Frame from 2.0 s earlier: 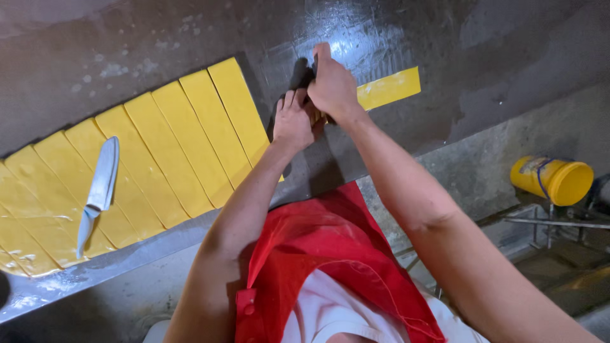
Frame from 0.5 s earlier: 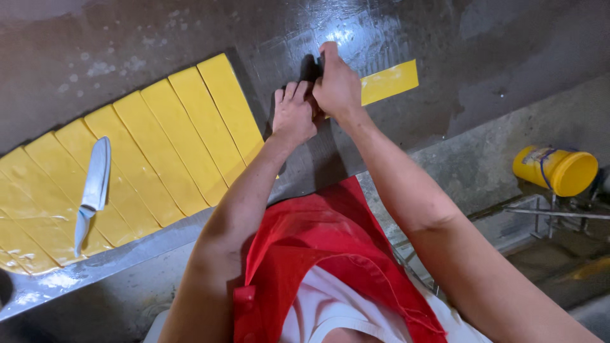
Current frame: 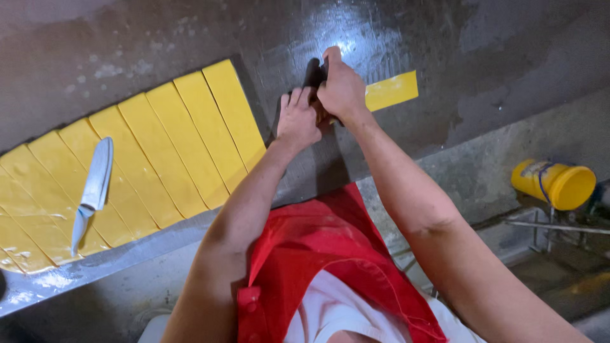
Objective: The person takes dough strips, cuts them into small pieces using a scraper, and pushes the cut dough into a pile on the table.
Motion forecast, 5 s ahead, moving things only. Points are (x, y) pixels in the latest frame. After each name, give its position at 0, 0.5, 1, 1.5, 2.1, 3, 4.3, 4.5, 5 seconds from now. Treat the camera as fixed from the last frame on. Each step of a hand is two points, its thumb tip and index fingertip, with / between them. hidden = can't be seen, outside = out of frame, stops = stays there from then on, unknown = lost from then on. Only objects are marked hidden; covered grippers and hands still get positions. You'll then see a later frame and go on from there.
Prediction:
metal dough scraper with brown handle: (326, 84) (324, 64) (326, 76) (331, 90) (332, 88) (333, 89) (339, 40) (333, 43) (329, 72)
yellow dough strip: (376, 95) (376, 99) (379, 99) (381, 98) (383, 98) (387, 104) (406, 113) (406, 113) (338, 147)
left hand: (325, 125)/(319, 103) (328, 126)/(324, 94) (329, 126)/(322, 108) (331, 127)/(328, 104) (330, 126)/(326, 105) (333, 128)/(331, 101) (313, 111)/(305, 94) (318, 117)/(309, 105) (304, 120)/(302, 106)
right hand: (328, 85)/(328, 57) (323, 56)/(327, 27) (325, 73)/(326, 42) (332, 91)/(333, 65) (336, 86)/(337, 59) (337, 81)/(341, 52) (340, 35)/(356, 10) (334, 31)/(340, 18) (328, 61)/(330, 33)

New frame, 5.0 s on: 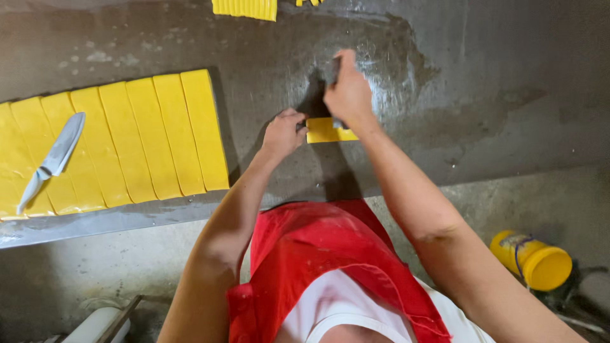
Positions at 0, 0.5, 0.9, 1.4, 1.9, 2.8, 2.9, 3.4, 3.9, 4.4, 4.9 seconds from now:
metal dough scraper with brown handle: (337, 91) (315, 100) (317, 82) (320, 104) (324, 101) (326, 95) (324, 77) (333, 100) (336, 103) (337, 92) (336, 89)
yellow dough strip: (335, 129) (334, 116) (330, 111) (331, 113) (338, 106) (349, 106) (352, 108) (358, 104) (369, 101) (358, 110) (368, 112)
row of cut yellow dough pieces: hidden (315, 134) (316, 129) (312, 129) (315, 124) (321, 125) (322, 125) (325, 127) (328, 129) stops
left hand: (306, 130)/(306, 117) (312, 128)/(311, 114) (315, 132)/(314, 117) (312, 138)/(308, 124) (311, 132)/(316, 116) (317, 134)/(320, 106) (318, 137)/(317, 119) (318, 138)/(319, 121) (326, 136)/(328, 118) (322, 141)/(327, 118) (323, 142)/(326, 125)
right hand: (338, 80)/(345, 57) (316, 98)/(321, 77) (316, 75)/(323, 52) (321, 107)/(325, 85) (325, 98)/(328, 75) (329, 91)/(335, 68) (326, 76)/(333, 56) (331, 101)/(338, 80) (338, 101)/(342, 80) (335, 84)/(342, 62) (336, 80)/(342, 60)

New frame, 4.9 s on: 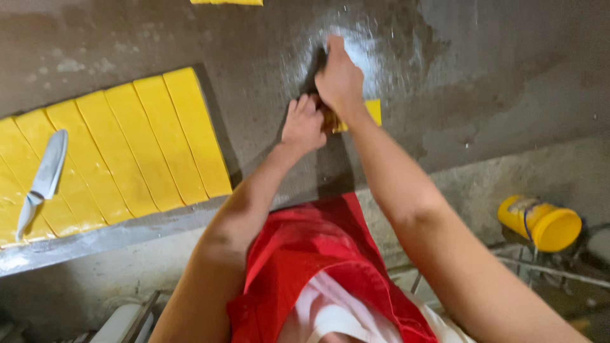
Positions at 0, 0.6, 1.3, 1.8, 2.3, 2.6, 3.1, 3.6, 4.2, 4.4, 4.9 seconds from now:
metal dough scraper with brown handle: (329, 76) (334, 86) (343, 80) (350, 94) (355, 89) (352, 80) (372, 90) (372, 83) (361, 52) (370, 81) (370, 71)
left hand: (320, 133)/(322, 115) (327, 128)/(327, 112) (331, 130)/(331, 111) (335, 126)/(332, 114) (333, 125)/(331, 108) (337, 126)/(338, 103) (341, 129)/(340, 110) (341, 129)/(336, 119) (344, 127)/(347, 104) (347, 126)/(346, 109) (344, 128)/(342, 112)
right hand: (328, 66)/(332, 43) (333, 72)/(339, 47) (339, 70)/(344, 46) (348, 90)/(353, 66) (349, 80)/(354, 56) (347, 79)/(353, 57) (359, 88)/(364, 65) (356, 93)/(362, 70) (351, 52)/(354, 31) (360, 81)/(364, 58) (360, 75)/(365, 52)

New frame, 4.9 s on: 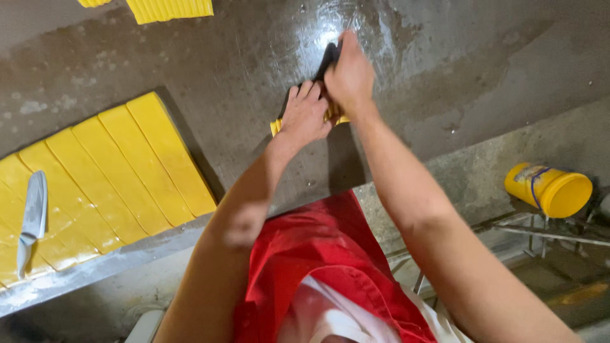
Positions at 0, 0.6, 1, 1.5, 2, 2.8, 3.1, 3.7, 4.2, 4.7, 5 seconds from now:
metal dough scraper with brown handle: (335, 67) (343, 86) (338, 32) (343, 32) (343, 32) (355, 16) (359, 51) (337, 100) (268, 127) (234, 127) (232, 123)
yellow dough strip: hidden hidden (359, 98) (359, 98) (359, 98) (359, 98) (343, 106) (247, 168) (233, 160) stops
row of cut yellow dough pieces: (311, 118) (308, 117) (316, 116) (319, 129) outside hidden hidden hidden hidden hidden hidden
left hand: (329, 122)/(325, 105) (335, 119)/(327, 107) (312, 124)/(307, 92) (306, 133)/(309, 118) outside (330, 119)/(315, 105) (338, 101)/(325, 94) (251, 152)/(229, 134) (254, 157)/(244, 127) (258, 151)/(241, 127) (256, 149)/(243, 129)
right hand: (338, 64)/(340, 38) (343, 82)/(347, 57) (340, 52)/(349, 7) (334, 125)/(321, 111) outside (360, 20)/(375, 5) (356, 52)/(354, 34) (333, 81)/(331, 74) (266, 114)/(271, 91) (239, 117)/(229, 94) (236, 114)/(228, 93)

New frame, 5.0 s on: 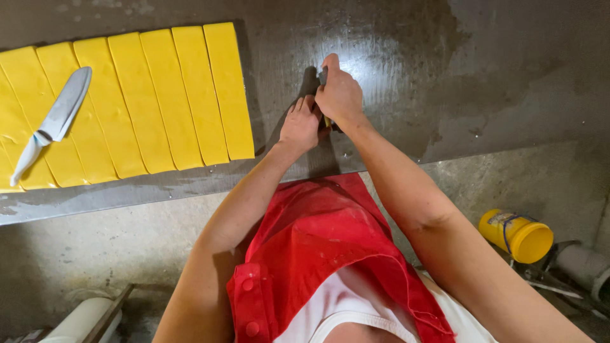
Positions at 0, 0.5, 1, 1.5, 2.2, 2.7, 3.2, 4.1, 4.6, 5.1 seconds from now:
metal dough scraper with brown handle: (328, 93) (328, 62) (333, 87) (325, 63) (325, 68) (331, 76) (325, 55) (406, 48) stops
yellow dough strip: (327, 121) (333, 112) (328, 115) (332, 112) (329, 111) (329, 105) (332, 105) outside hidden hidden
left hand: (326, 130)/(320, 107) (329, 130)/(323, 100) (328, 127)/(324, 100) (330, 133)/(323, 98) (330, 127)/(323, 104) (334, 119)/(328, 96) (333, 122)/(326, 97) (386, 22)/outside (300, 149)/(294, 138) (242, 58)/(230, 26)
right hand: (326, 89)/(328, 67) (331, 55)/(336, 33) (332, 80)/(333, 58) (323, 42)/(327, 19) (324, 61)/(327, 39) (334, 72)/(334, 49) (331, 57)/(331, 34) (414, 30)/(419, 5) (370, 131)/(367, 122) (349, 134)/(345, 119)

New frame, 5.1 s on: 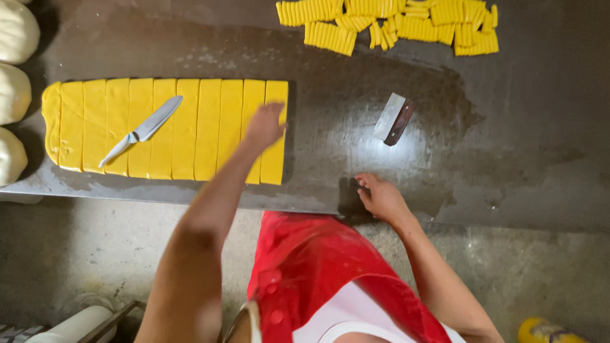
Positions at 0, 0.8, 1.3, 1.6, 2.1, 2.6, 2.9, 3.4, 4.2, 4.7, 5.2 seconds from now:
metal dough scraper with brown handle: (394, 119) (394, 119) (394, 119) (394, 119) (405, 136) (279, 127) (266, 122) (272, 93) (279, 108) (284, 92) (289, 98)
long yellow dough strip: (274, 135) (284, 183) (336, 176) (335, 175) (340, 174) (336, 168) (333, 164) (332, 155) (333, 153) (334, 160) (338, 160)
left hand: (287, 124)/(283, 103) (276, 186)/(291, 169) (289, 173)/(287, 165) (287, 172)/(281, 163) (288, 169)/(288, 159) (289, 166)/(286, 161) (288, 165)/(288, 155) (292, 161)/(297, 148) (294, 165)/(298, 149) (294, 166)/(297, 149) (294, 174)/(300, 157)
right hand: (361, 191)/(359, 179) (292, 201)/(291, 180) (382, 182)/(383, 185) (389, 170)/(394, 175) (394, 124)/(402, 118) (294, 143)/(299, 124) (295, 142)/(299, 126) (303, 117)/(309, 102) (304, 134)/(307, 118) (302, 113)/(309, 98) (310, 128)/(316, 112)

